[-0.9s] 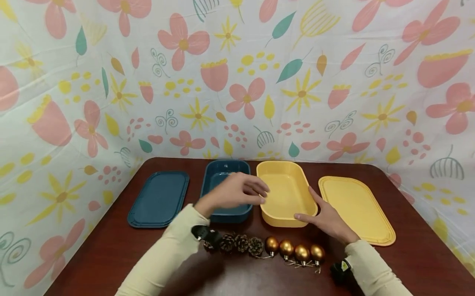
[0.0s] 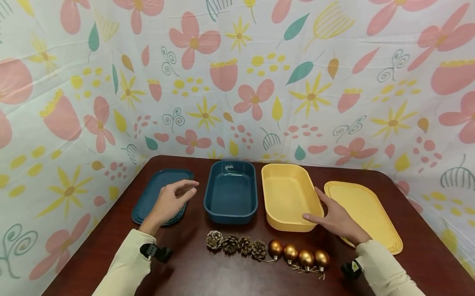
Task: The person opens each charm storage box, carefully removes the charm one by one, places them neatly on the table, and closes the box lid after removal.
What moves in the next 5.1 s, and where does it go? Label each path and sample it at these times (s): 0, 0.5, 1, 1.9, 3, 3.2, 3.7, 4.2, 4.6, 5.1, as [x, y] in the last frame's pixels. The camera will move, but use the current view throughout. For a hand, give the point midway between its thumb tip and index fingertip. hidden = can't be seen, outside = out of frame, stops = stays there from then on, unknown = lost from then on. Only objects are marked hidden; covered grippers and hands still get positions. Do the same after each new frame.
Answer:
left hand: [206, 187] [180, 191] [162, 192] [151, 189] [149, 198] [149, 198] [147, 197] [141, 192] [142, 190] [138, 184]
right hand: [317, 200] [315, 187] [279, 171] [196, 186] [181, 202] [179, 204] [177, 206] [179, 200] [181, 200] [184, 191]

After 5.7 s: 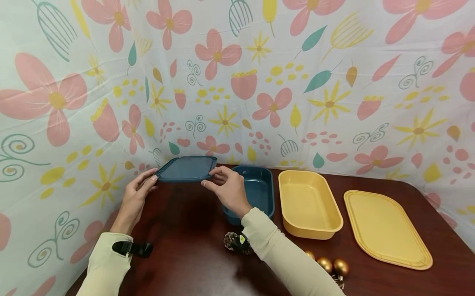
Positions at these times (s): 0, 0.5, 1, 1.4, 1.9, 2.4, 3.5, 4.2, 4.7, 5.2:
blue plastic lid: [186, 169] [198, 162] [213, 167] [224, 176] [241, 186] [246, 189] stops
left hand: [165, 171] [177, 167] [190, 161] [203, 158] [226, 164] [236, 172] [238, 175] [238, 176] [248, 185] [245, 187]
right hand: [213, 180] [231, 166] [247, 153] [260, 150] [267, 175] [265, 182] [264, 185] [262, 188] [258, 195] [259, 196]

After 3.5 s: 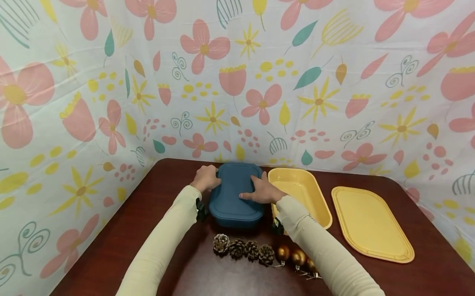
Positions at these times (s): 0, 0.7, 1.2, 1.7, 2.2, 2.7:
left hand: [227, 174] [227, 175] [237, 184] [234, 187] [237, 181] [270, 171]
right hand: [254, 184] [252, 187] [248, 194] [250, 195] [262, 181] [303, 185]

